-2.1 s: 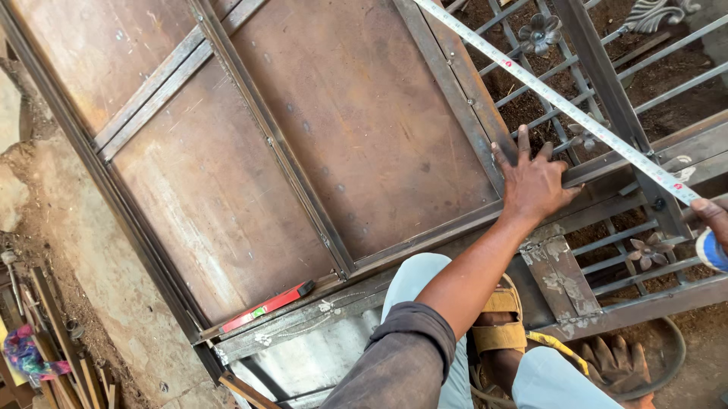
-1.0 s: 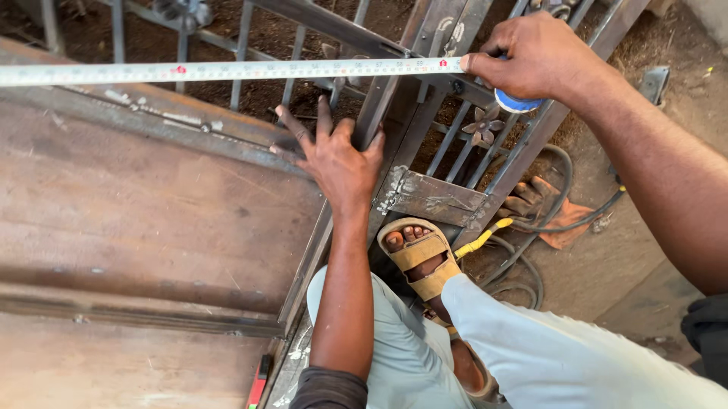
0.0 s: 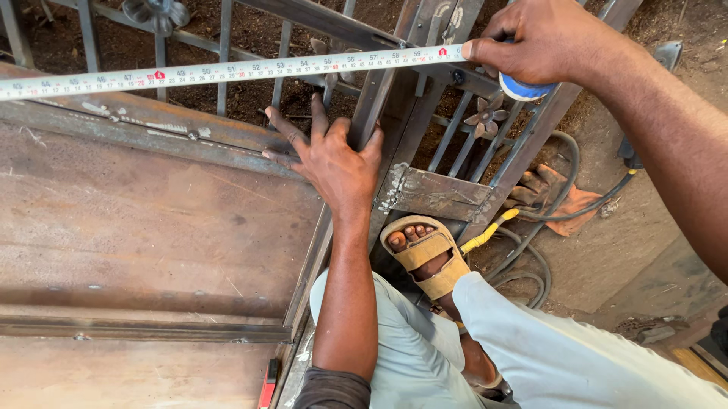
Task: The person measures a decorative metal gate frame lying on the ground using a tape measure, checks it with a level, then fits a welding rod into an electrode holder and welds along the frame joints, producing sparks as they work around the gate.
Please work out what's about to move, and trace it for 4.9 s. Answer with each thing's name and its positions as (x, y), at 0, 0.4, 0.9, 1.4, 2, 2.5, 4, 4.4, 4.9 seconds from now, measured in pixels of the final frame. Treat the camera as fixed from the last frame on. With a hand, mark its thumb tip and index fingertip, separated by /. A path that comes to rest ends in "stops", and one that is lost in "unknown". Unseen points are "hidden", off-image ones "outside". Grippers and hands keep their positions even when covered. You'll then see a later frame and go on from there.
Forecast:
blue and white tape measure: (527, 83) (546, 78) (415, 227) (311, 309) (324, 311) (333, 345) (347, 334) stops
left hand: (380, 133)/(355, 130) (400, 123)/(356, 105) (369, 258)/(368, 235) (286, 308)/(286, 289) (318, 307)/(319, 305) (323, 340)/(326, 340) (333, 328)/(338, 326) (337, 323)/(340, 322) (335, 327)/(337, 328)
right hand: (468, 53)/(494, 55) (501, 50)/(525, 53) (385, 189)/(385, 193) (307, 317)/(327, 295) (366, 268)/(352, 215) (308, 278)/(279, 262) (328, 271)/(298, 259) (330, 266)/(301, 250) (328, 270)/(302, 256)

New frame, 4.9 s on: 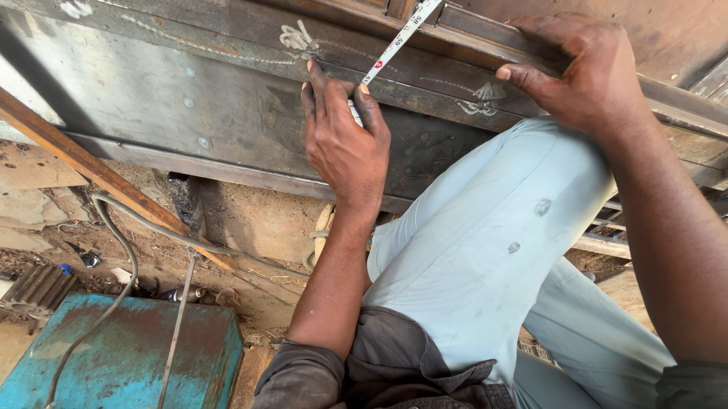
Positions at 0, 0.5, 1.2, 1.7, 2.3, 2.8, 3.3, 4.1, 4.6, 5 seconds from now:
blue and white tape measure: (354, 114) (353, 112) (350, 113) (350, 111) (338, 102) (351, 106) (353, 105) (339, 77) (414, 129) (461, 159)
left hand: (359, 91)/(354, 94) (361, 91)/(353, 94) (354, 90)/(344, 92) (356, 90)/(346, 92) (346, 84)/(333, 88) (357, 87)/(343, 85) (359, 91)/(347, 90) (360, 62)/(347, 48) (382, 90)/(369, 53) outside
right hand: (504, 79)/(526, 28) (490, 75)/(532, 39) (620, 131)/(666, 98) (609, 123)/(646, 104) (567, 112)/(600, 84) (594, 115)/(621, 83) (597, 118)/(631, 93) outside (429, 67)/(407, 58) (513, 112)/(488, 121)

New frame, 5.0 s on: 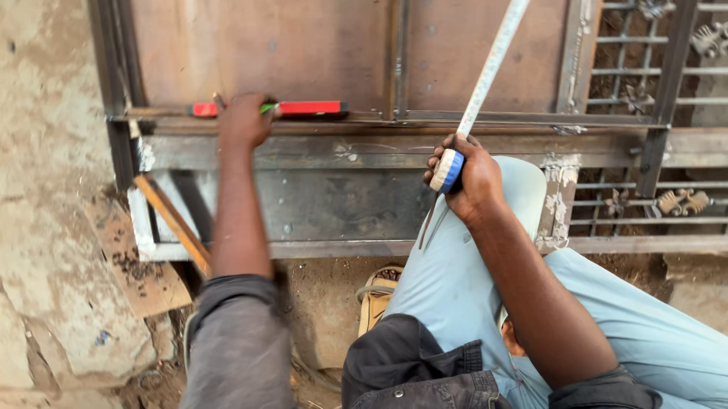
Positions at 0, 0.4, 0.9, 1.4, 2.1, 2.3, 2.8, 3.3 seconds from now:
blue and white tape measure: (447, 170) (494, 165) (522, 160) (524, 163) (246, 176) (263, 163) (323, 123) (364, 147)
red spirit level: (267, 109) (278, 100) (498, 72) stops
left hand: (276, 116)/(269, 95) (278, 108)/(279, 94) (493, 79)/(492, 69) (459, 102)/(452, 74) (336, 222)/(288, 207) (339, 223)/(286, 206) (299, 192)/(300, 207) (364, 108)/(352, 122)
right hand: (460, 135)/(449, 142) (505, 125)/(493, 130) (535, 110)/(520, 124) (532, 119)/(519, 130) (243, 148)/(231, 153) (261, 131)/(250, 138) (321, 78)/(321, 91) (383, 118)/(375, 138)

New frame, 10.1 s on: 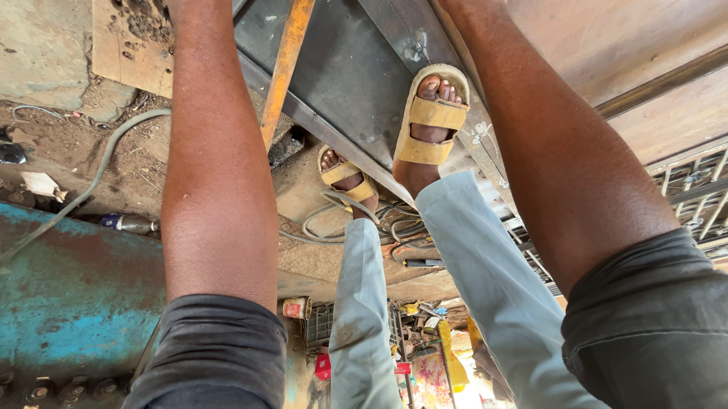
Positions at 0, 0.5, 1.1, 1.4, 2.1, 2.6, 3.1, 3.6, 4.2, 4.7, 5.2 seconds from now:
blue and white tape measure: hidden (230, 27) (374, 255) (405, 270) (462, 341) (513, 381) outside outside outside outside outside

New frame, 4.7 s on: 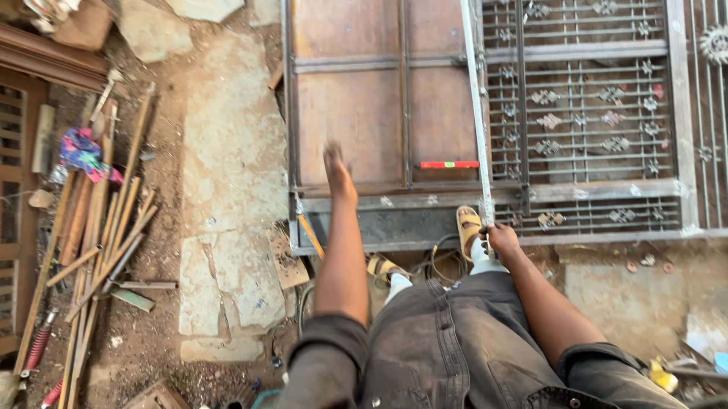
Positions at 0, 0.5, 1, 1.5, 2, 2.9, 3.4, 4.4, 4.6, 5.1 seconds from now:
blue and white tape measure: (489, 235) (495, 251) (486, 236) (476, 227) (468, 242) (476, 236) (476, 235) (459, 235) (460, 237) (464, 230)
left hand: (330, 137)/(326, 133) outside (354, 295)/(351, 306) (317, 245)/(315, 243) (358, 311)/(354, 318) (371, 118)/(361, 116) (552, 197)/(538, 198) unknown
right hand: (484, 216)/(473, 226) (487, 230)/(486, 238) (481, 216)/(479, 224) (471, 212)/(463, 221) (460, 220)/(451, 231) (469, 213)/(463, 218) (468, 211)/(466, 210) (448, 209)/(441, 219) (447, 206)/(444, 217) (456, 207)/(446, 218)

